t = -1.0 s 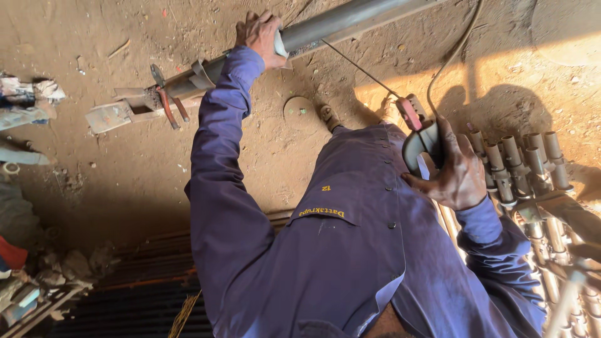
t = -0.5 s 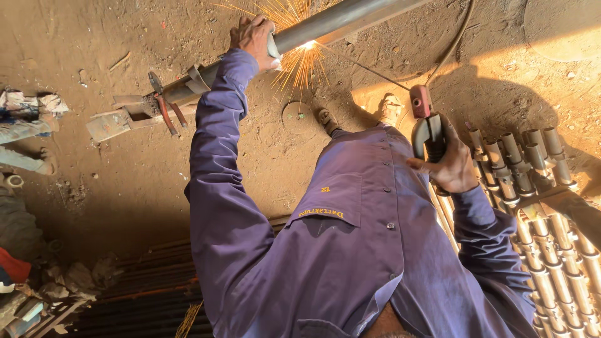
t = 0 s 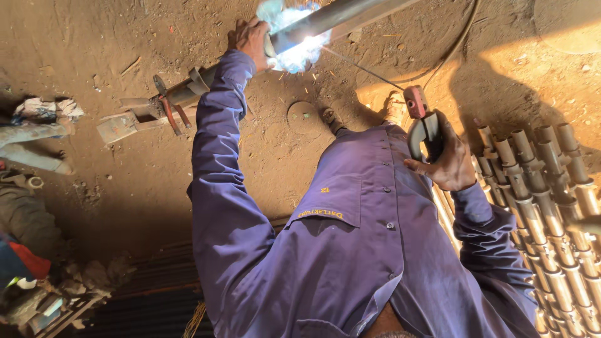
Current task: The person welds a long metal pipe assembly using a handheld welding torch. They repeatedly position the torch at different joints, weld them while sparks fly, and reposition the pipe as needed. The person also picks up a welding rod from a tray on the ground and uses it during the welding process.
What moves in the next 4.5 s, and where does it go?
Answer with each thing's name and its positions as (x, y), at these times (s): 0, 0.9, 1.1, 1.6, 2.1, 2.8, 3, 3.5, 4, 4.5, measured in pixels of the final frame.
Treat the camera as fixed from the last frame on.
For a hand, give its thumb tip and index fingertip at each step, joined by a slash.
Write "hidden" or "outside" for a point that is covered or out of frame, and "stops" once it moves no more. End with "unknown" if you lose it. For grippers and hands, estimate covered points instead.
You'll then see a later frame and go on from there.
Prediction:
red and black welding electrode holder with rod: (422, 120) (407, 133) (406, 132) (405, 132) (403, 132) (402, 132) (402, 132) (422, 133) (441, 128) (461, 122)
left hand: (272, 65)/(266, 31) (269, 61)/(264, 27) (272, 61)/(265, 24) (271, 59)/(266, 22) (272, 59)/(266, 21) (270, 59)/(266, 15) (268, 58)/(266, 17) (273, 59)/(266, 18) (272, 56)/(267, 14) (274, 49)/(267, 17)
right hand: (406, 165)/(441, 112) (399, 179)/(426, 119) (398, 179)/(425, 118) (397, 179)/(422, 121) (397, 179)/(421, 120) (395, 178)/(422, 119) (395, 178)/(420, 119) (412, 181)/(438, 123) (426, 179)/(459, 122) (438, 173)/(469, 113)

